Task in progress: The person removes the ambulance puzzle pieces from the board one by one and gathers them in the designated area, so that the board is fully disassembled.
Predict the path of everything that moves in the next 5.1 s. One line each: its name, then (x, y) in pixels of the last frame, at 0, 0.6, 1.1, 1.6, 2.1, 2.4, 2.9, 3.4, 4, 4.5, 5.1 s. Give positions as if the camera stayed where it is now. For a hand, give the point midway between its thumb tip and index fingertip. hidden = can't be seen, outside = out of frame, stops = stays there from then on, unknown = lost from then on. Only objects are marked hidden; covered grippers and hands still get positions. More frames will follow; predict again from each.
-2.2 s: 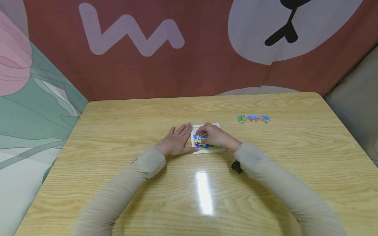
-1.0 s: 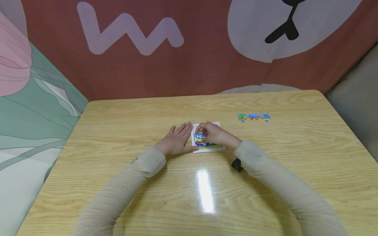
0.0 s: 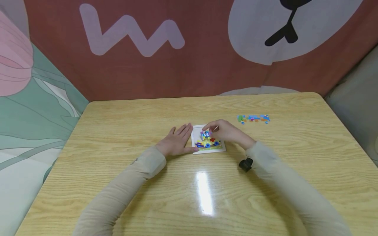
puzzle piece with ambulance windshield: (206, 135) (226, 128) (235, 127) (242, 126) (244, 127) (245, 127) (245, 127) (245, 127) hidden hidden (245, 127)
right hand: (208, 133) (230, 127) (240, 124) (247, 123) (250, 123) (250, 124) (250, 124) (248, 123) (238, 123) (225, 129) (214, 134)

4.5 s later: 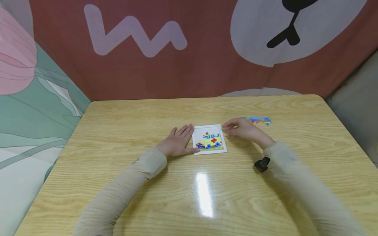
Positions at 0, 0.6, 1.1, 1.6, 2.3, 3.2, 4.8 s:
puzzle piece with ambulance siren and side window: (208, 138) (208, 138) (208, 138) (208, 139) (208, 138) (208, 138) (236, 128)
right hand: (226, 130) (215, 135) (211, 137) (209, 139) (208, 139) (209, 136) (239, 125)

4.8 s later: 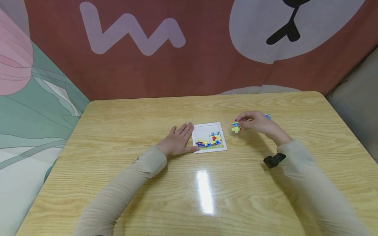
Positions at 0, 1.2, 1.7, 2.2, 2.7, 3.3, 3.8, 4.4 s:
puzzle piece with ambulance siren and side window: (236, 127) (257, 125) stops
right hand: (239, 123) (262, 120) (261, 122) (261, 122) (262, 121) (259, 120) (244, 122) (225, 129)

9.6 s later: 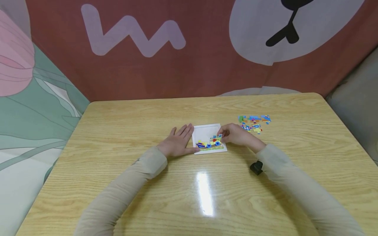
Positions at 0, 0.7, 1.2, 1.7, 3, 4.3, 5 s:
puzzle piece with red cross: (216, 138) (216, 138) (216, 137) (225, 131) (262, 123) (269, 127) (268, 127)
right hand: (221, 139) (220, 139) (220, 139) (230, 131) (267, 121) (275, 125) (275, 126)

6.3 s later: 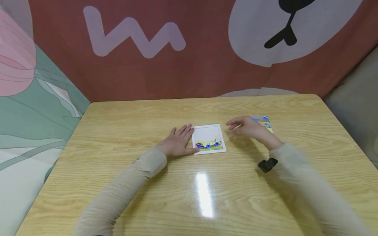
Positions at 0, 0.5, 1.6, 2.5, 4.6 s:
puzzle piece with blue bumper: (200, 146) (200, 146) (201, 146) (201, 145) (248, 139)
right hand: (231, 128) (206, 143) (202, 146) (202, 144) (250, 136)

